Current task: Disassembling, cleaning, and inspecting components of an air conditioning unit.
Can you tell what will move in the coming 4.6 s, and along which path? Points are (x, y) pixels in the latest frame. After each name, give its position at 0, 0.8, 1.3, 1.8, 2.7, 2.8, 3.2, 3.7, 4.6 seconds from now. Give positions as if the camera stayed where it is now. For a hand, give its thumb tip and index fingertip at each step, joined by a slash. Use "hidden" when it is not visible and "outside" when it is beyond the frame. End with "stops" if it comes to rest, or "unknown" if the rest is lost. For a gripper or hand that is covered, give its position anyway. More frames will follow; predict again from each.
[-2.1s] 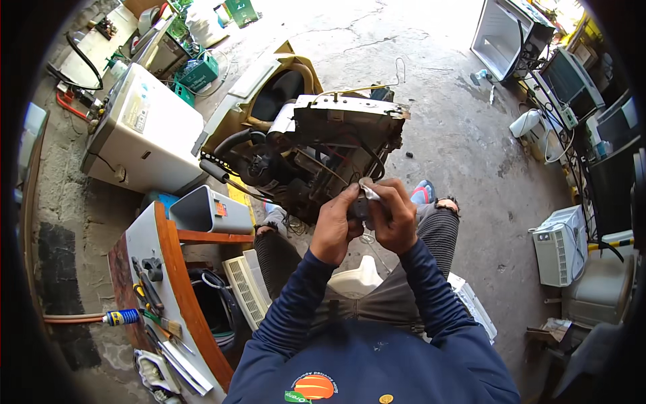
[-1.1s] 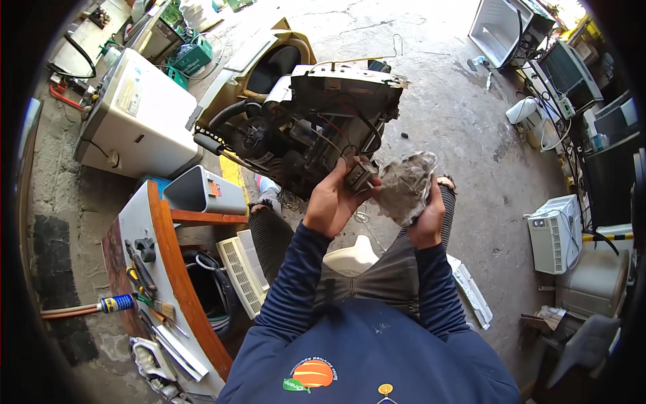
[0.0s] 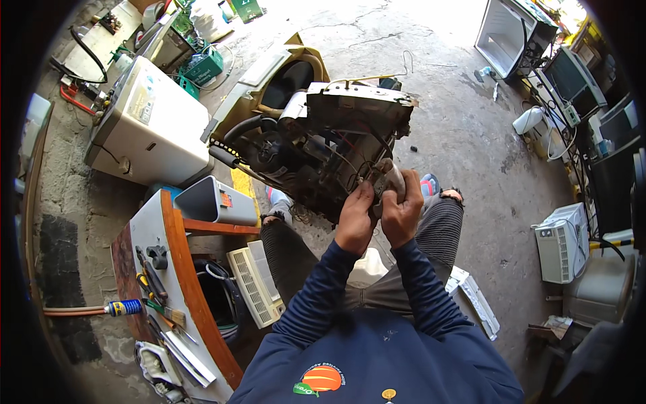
dirty grey-white rag: (391, 180) (376, 172) (391, 172) (427, 177) (412, 178) (412, 184) (431, 189) (405, 169) (434, 187)
left hand: (367, 186)/(380, 178) (369, 184)/(378, 174) (365, 189)/(372, 177) (359, 178)/(380, 176) (370, 180)/(384, 172) (371, 182)/(384, 173) (386, 197)/(390, 179) (388, 203)/(383, 170) (393, 207)/(382, 172)
right hand: (389, 193)/(389, 177) (377, 184)/(379, 161) (382, 187)/(388, 163) (437, 176)/(438, 158) (393, 183)/(400, 166) (389, 188)/(398, 172) (422, 186)/(425, 176) (391, 183)/(394, 161) (423, 198)/(424, 178)

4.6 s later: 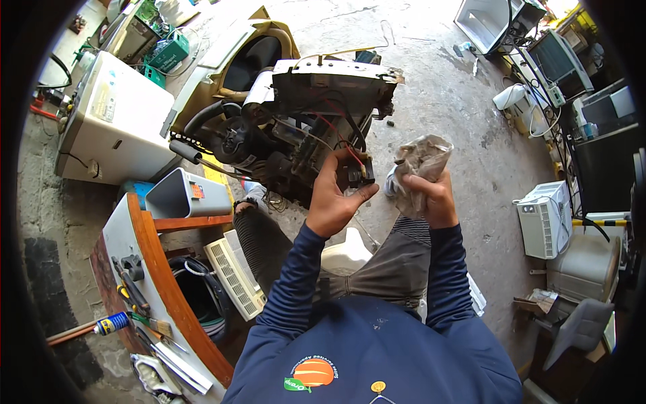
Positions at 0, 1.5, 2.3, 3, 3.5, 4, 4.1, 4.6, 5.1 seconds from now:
dirty grey-white rag: (418, 169) (391, 151) (389, 164) (380, 155) (373, 148) (399, 149) (415, 152) (413, 161) (416, 177)
left hand: (375, 193)/(361, 155) (372, 193)/(365, 153) (375, 191)/(365, 153) (363, 197)/(361, 157) (362, 201)/(362, 160) (363, 196)/(357, 159) (368, 195)/(363, 158) (365, 186)/(347, 163) (368, 185)/(346, 166)
right hand: (407, 181)/(407, 159) (382, 162)/(387, 143) (379, 174)/(384, 152) (368, 173)/(369, 137) (370, 177)/(359, 137) (393, 174)/(387, 152) (406, 169)/(400, 149) (418, 168)/(410, 144) (420, 201)/(437, 154)

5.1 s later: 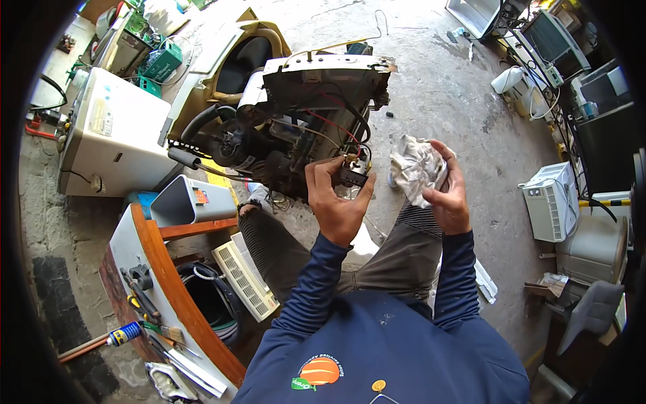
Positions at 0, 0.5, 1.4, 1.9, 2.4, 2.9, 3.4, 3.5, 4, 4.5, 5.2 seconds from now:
dirty grey-white rag: (417, 167) (381, 167) (393, 163) (400, 164) (377, 166) (366, 138) (380, 136) (383, 137) (398, 150) (415, 164) (360, 131)
small wired selector switch: (352, 174) (352, 174) (350, 172) (351, 169) (346, 178) (345, 168) (347, 165) (347, 164) (353, 160) (353, 169) (340, 177)
left hand: (368, 179)/(345, 161) (370, 177)/(346, 157) (371, 185)/(339, 162) (368, 183)/(339, 161) (356, 177)/(348, 160) (358, 176)/(337, 151) (359, 171)/(342, 146) (361, 170)/(341, 144) (366, 172)/(339, 146) (370, 172)/(333, 151) (356, 178)/(331, 152)
right hand: (423, 191)/(437, 141) (368, 216)/(378, 167) (403, 181)/(398, 154) (391, 186)/(393, 169) (372, 187)/(372, 171) (370, 168)/(363, 144) (373, 169)/(362, 144) (375, 171)/(368, 149) (378, 177)/(387, 179) (399, 183)/(407, 182) (373, 166)/(357, 146)

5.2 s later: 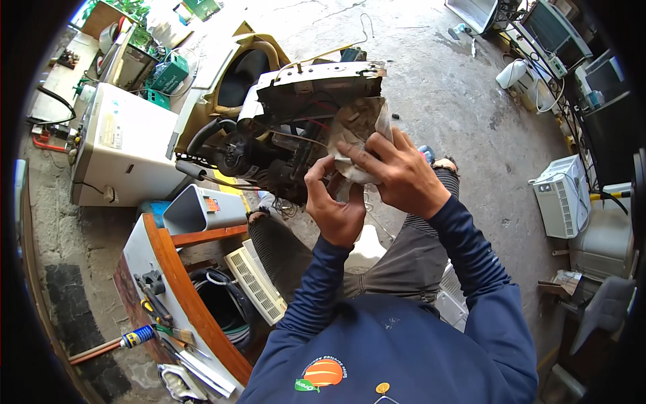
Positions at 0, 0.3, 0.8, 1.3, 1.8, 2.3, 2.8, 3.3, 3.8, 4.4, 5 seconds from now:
dirty grey-white rag: (357, 135) (381, 147) (427, 150) (353, 141) (430, 162) (388, 156) (378, 148) (387, 151) (393, 163) (376, 142) (375, 144)
small wired selector switch: (340, 182) (345, 173) (352, 170) (335, 184) (353, 171) (353, 168) (360, 166) (360, 167) (358, 167) (356, 167) (353, 165)
left hand: (356, 182)/(329, 158) (357, 178)/(328, 155) (365, 176)/(331, 155) (353, 184)/(326, 158) (352, 176)/(338, 157) (352, 179)/(359, 160) (351, 176)/(356, 152) (347, 174)/(357, 165) (340, 173)/(357, 167) (345, 174)/(357, 160) (349, 174)/(358, 161)
right hand: (372, 170)/(354, 151) (381, 180)/(374, 171) (413, 169)/(418, 160) (360, 173)/(349, 161) (419, 167)/(422, 164) (375, 176)/(383, 159) (369, 176)/(371, 148) (375, 182)/(374, 157) (383, 184)/(386, 176) (377, 176)/(366, 158) (377, 178)/(370, 162)

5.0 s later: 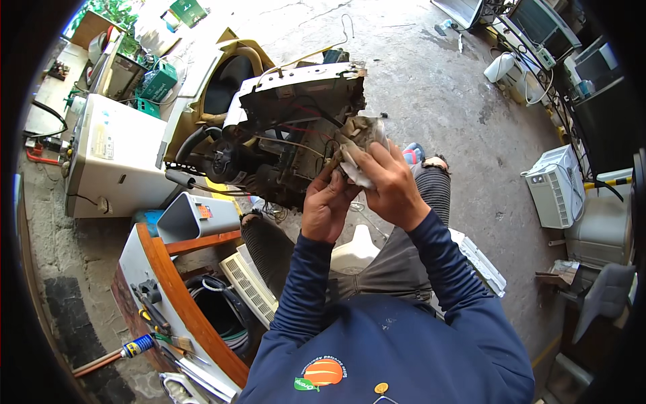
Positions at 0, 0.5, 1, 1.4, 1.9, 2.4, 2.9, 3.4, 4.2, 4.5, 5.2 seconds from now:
dirty grey-white rag: (360, 145) (401, 154) (357, 156) (358, 152) (359, 159) (383, 162) (355, 186) (354, 181) (356, 187) (389, 173) (345, 180)
left hand: (336, 176)/(345, 163) (328, 173)/(348, 165) (322, 163)/(348, 149) (324, 164)/(351, 148) (322, 162)/(347, 149) (319, 159)/(346, 148) (321, 166)/(347, 153) (334, 171)/(351, 154) (314, 167)/(341, 158) (308, 172)/(341, 163) (319, 167)/(345, 157)
right hand: (364, 178)/(356, 163) (410, 150)/(403, 161) (359, 161)/(358, 165) (355, 159)/(356, 157) (372, 144)/(362, 152) (390, 149)/(382, 147) (347, 172)/(354, 161) (338, 168)/(358, 161) (356, 167)/(364, 169) (399, 150)/(397, 151) (342, 172)/(352, 165)

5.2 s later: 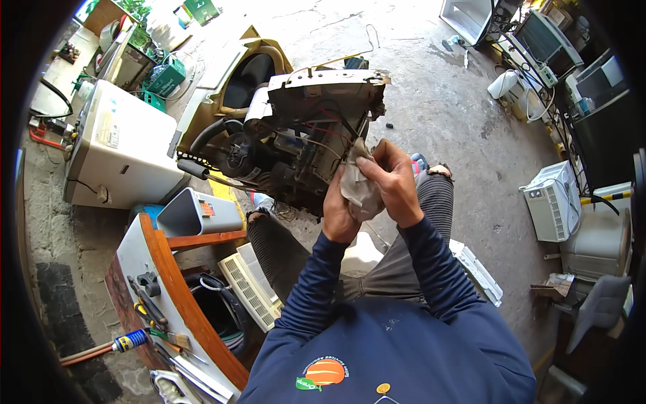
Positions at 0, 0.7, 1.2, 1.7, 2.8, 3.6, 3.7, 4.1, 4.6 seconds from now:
dirty grey-white rag: (361, 182) (359, 187) (400, 168) (379, 174) (371, 193) (414, 177) (409, 177) stops
small wired selector switch: hidden hidden (357, 172) (353, 172) hidden (351, 175) (353, 174) (356, 172) (351, 149)
left hand: (335, 168)/(361, 160) (336, 172)/(360, 163) (334, 162)/(364, 156) (334, 165)/(364, 158) (342, 167)/(367, 158) (332, 161)/(368, 155) (333, 161)/(368, 155) (333, 161)/(367, 154) (329, 147)/(371, 148)
right hand: (359, 174)/(368, 168) (360, 172)/(371, 170) (409, 155)/(407, 149) (387, 156)/(384, 154) (377, 177)/(385, 175) (425, 165)/(417, 155) (421, 166)/(413, 152) (418, 171)/(410, 153) (424, 168)/(419, 160)

